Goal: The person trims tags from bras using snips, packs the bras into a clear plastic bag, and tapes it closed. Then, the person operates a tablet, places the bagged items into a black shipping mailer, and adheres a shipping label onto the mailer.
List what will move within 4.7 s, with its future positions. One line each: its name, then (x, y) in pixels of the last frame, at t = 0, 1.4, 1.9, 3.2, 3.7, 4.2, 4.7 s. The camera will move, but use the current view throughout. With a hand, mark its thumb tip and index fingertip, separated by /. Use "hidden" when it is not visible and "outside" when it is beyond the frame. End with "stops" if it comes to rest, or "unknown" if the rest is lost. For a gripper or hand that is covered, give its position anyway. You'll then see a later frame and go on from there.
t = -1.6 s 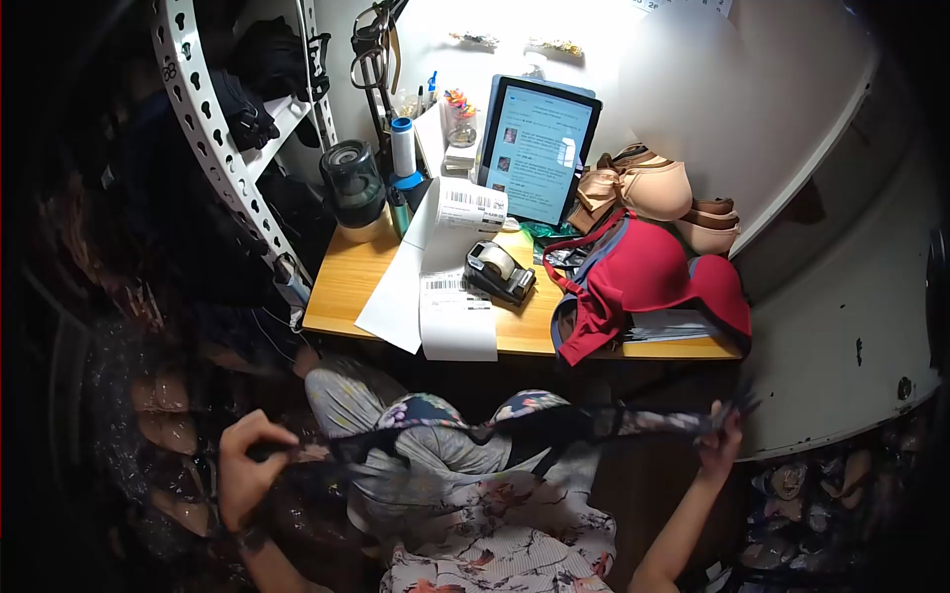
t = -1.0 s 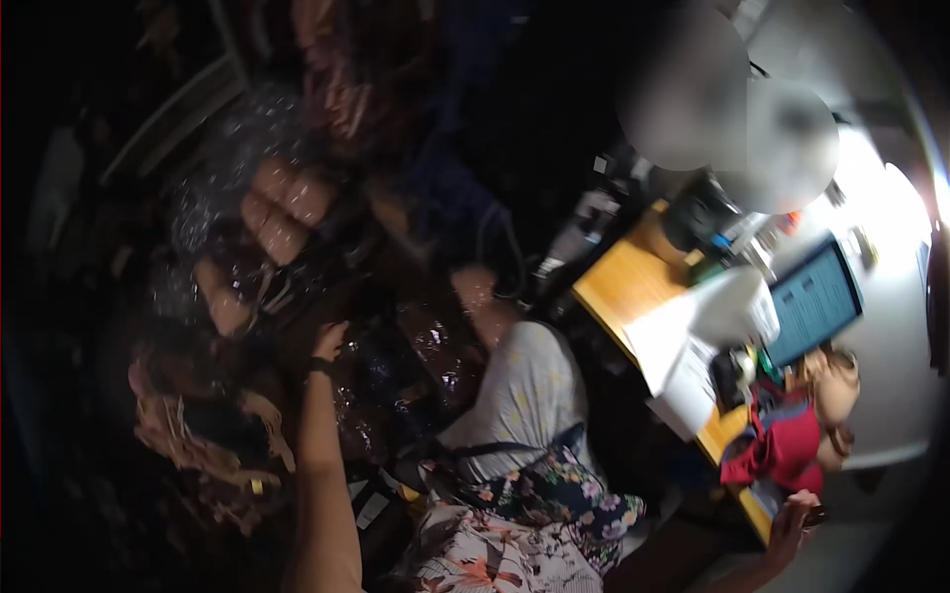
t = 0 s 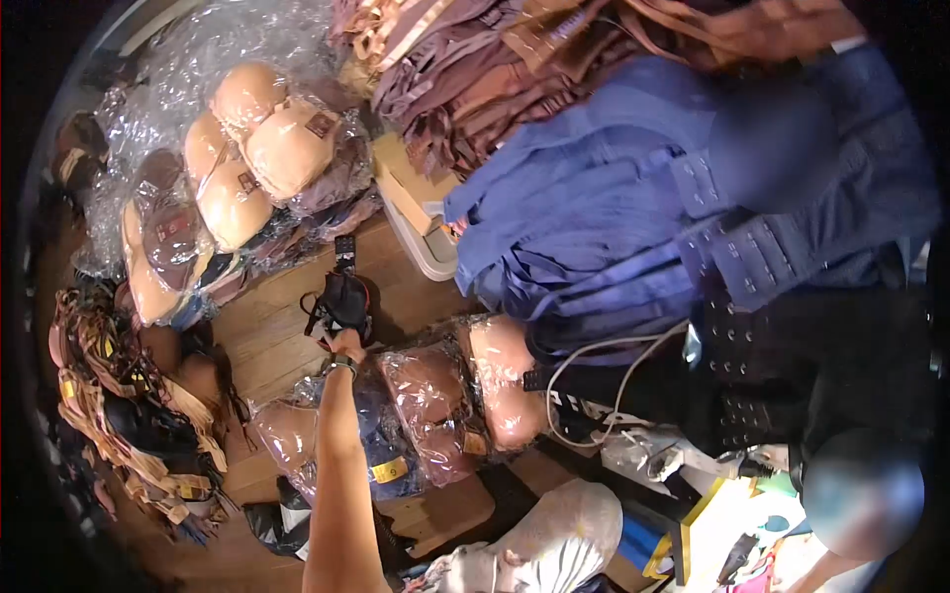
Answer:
black floral bra: (344, 301) hidden outside outside outside outside outside
left hand: (360, 337)/(354, 322) outside outside outside outside outside outside
right hand: (855, 526)/(865, 518) outside outside outside outside outside outside

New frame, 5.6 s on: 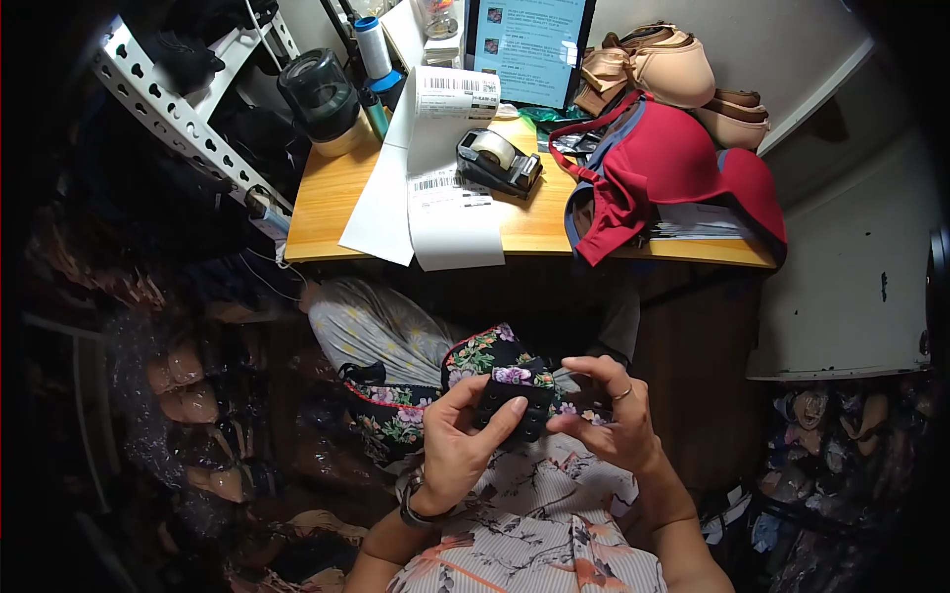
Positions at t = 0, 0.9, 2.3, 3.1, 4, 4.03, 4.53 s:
black floral bra: (460, 390) (445, 393) (475, 397) (476, 395) (479, 406) (463, 396) (495, 486)
thread snips: (576, 397) (529, 399) (593, 358) (550, 378) (717, 360) (721, 360) (770, 350)
left hand: (521, 403)/(515, 381) (499, 415)/(493, 390) (493, 379)/(499, 361) (482, 367)/(499, 343) (454, 422)/(420, 399) (438, 421)/(410, 406) (282, 492)/(285, 482)
right hand: (559, 397)/(568, 365) (532, 416)/(539, 376) (542, 377)/(534, 363) (542, 393)/(551, 355) (663, 326)/(669, 305) (708, 301)/(715, 278) (762, 325)/(757, 341)

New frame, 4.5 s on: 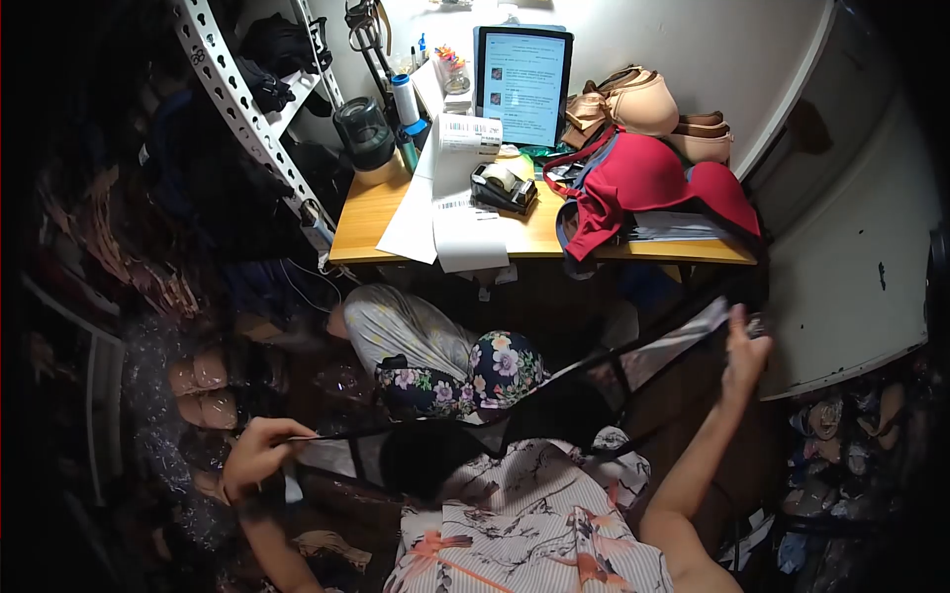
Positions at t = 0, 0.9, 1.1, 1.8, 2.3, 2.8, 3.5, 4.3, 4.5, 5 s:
black floral bra: (497, 437) (489, 422) (519, 412) (523, 411) (520, 411) (516, 411) (444, 320) (486, 403) stops
thread snips: (754, 326) (709, 336) (706, 335) (701, 352) (715, 343) (722, 353) (715, 336) (548, 168) stops
left hand: (299, 444)/(304, 436) (295, 382)/(292, 376) (510, 418)/(521, 402) (528, 378)/(524, 375) (314, 340)/(290, 336) (419, 381)/(408, 363) (265, 397)/(253, 379) (337, 325)/(316, 303) (336, 251)/(332, 238) (343, 243)/(342, 232)
right hand: (742, 304)/(740, 320) (691, 319)/(695, 340) (689, 319)/(692, 340) (687, 338)/(690, 351) (693, 331)/(698, 339) (700, 335)/(710, 335) (731, 312)/(719, 317) (618, 189)/(631, 175) (693, 215)/(707, 212) (686, 225)/(697, 214)

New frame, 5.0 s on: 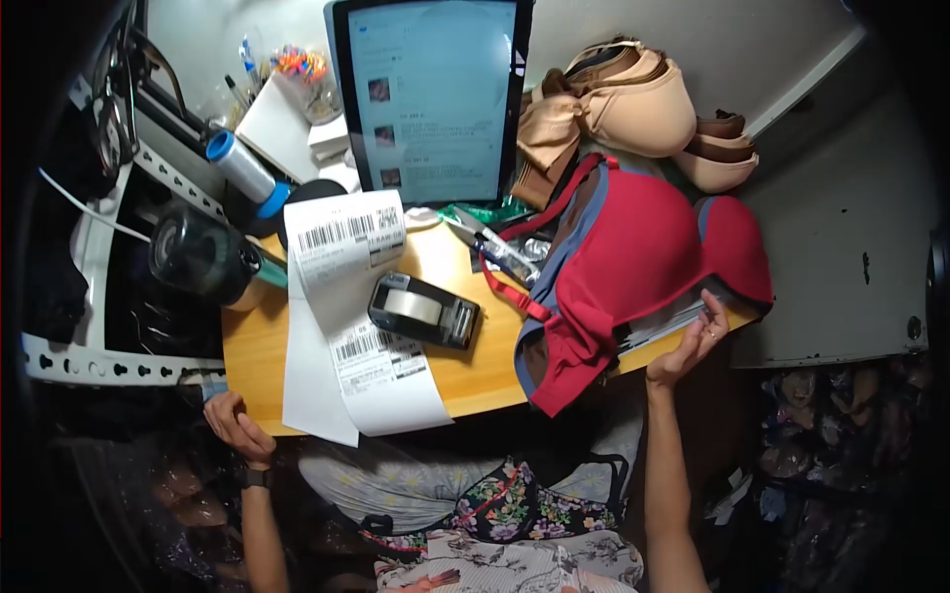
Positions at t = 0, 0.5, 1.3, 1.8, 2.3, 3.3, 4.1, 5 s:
black floral bra: (482, 511) (482, 511) (531, 551) (551, 555) (546, 507) (606, 545) stops
clear plastic bag: hidden hidden hidden hidden hidden (415, 421) (545, 509) (628, 492)
left hand: (245, 415)/(238, 398) (248, 401)/(240, 388) (536, 574)/outside (431, 508)/(418, 486) (499, 534)/(507, 513) (403, 437)/(422, 442) (469, 550)/(481, 551) (455, 568)/(460, 575)
right hand: (694, 325)/(708, 296) (626, 397)/(633, 382) outside/(564, 567) outside (562, 491)/(571, 478) (545, 467)/(547, 452) (616, 543)/(615, 538) (751, 468)/(732, 466)

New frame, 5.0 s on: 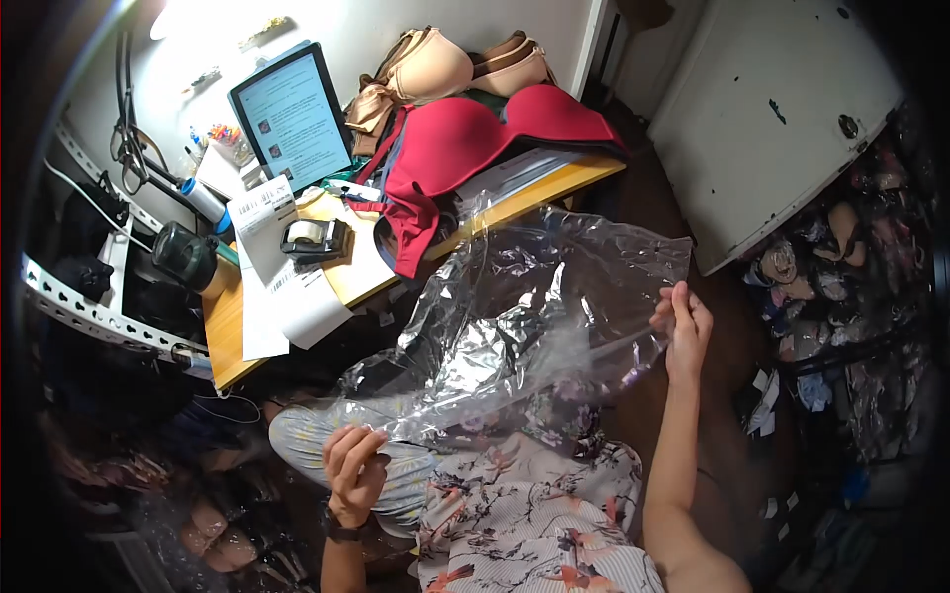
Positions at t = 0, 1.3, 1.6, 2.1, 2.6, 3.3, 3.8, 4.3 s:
clear plastic bag: (512, 326) (520, 329) (545, 336) (576, 323) (556, 335) (558, 322) (517, 312) (529, 336)
left hand: (377, 455)/(380, 458) (444, 367)/(437, 358) (443, 368)/(447, 346) (495, 419)/(501, 373) (452, 421)/(450, 365) (489, 443)/(485, 387) (428, 416)/(410, 362) (448, 421)/(437, 378)
right hand: (682, 285)/(662, 295) (646, 347)/(642, 340) (612, 367)/(603, 359) (550, 301)/(570, 268) (600, 270)/(611, 253) (484, 279)/(515, 254) (564, 377)/(596, 311) (525, 409)/(521, 403)

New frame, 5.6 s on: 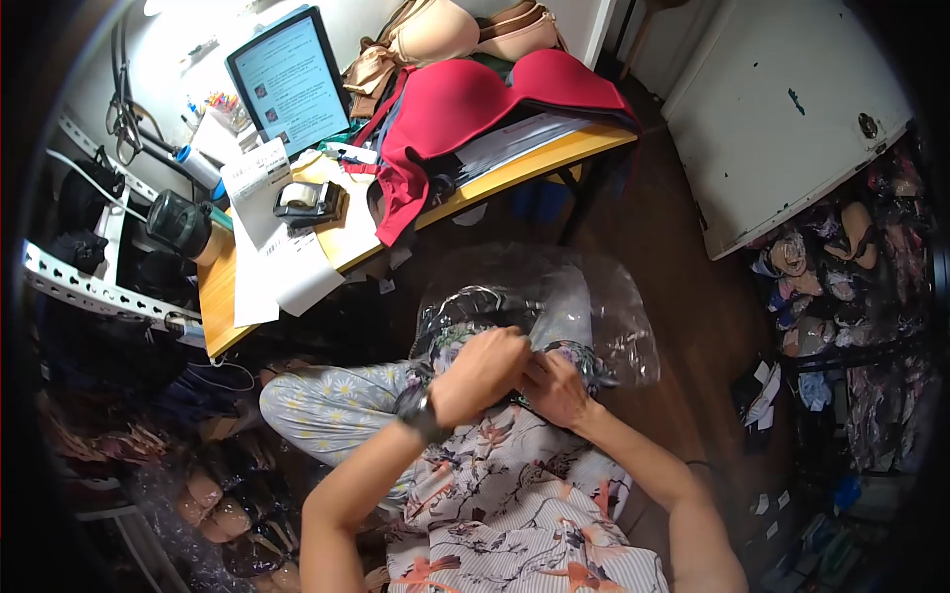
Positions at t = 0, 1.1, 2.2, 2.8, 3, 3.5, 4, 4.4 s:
black floral bra: (508, 371) (508, 371) (545, 399) (595, 402) (556, 358) (533, 317) (525, 305) (525, 324)
clear plastic bag: (534, 319) (536, 295) (487, 285) (531, 278) (509, 318) (559, 347) (545, 351) (528, 367)
left hand: (509, 350)/(502, 344) (456, 321)/(448, 297) (417, 357)/(420, 294) (446, 385)/(428, 321) (474, 433)/(452, 371) (498, 458)/(499, 407) (468, 453)/(471, 408) (428, 456)/(423, 409)
right hand: (520, 385)/(520, 377) (514, 414)/(506, 393) (539, 434)/(526, 427) (586, 427)/(570, 424) (547, 330)/(541, 329) (540, 295)/(529, 308) (456, 336)/(461, 333) (604, 421)/(596, 397)

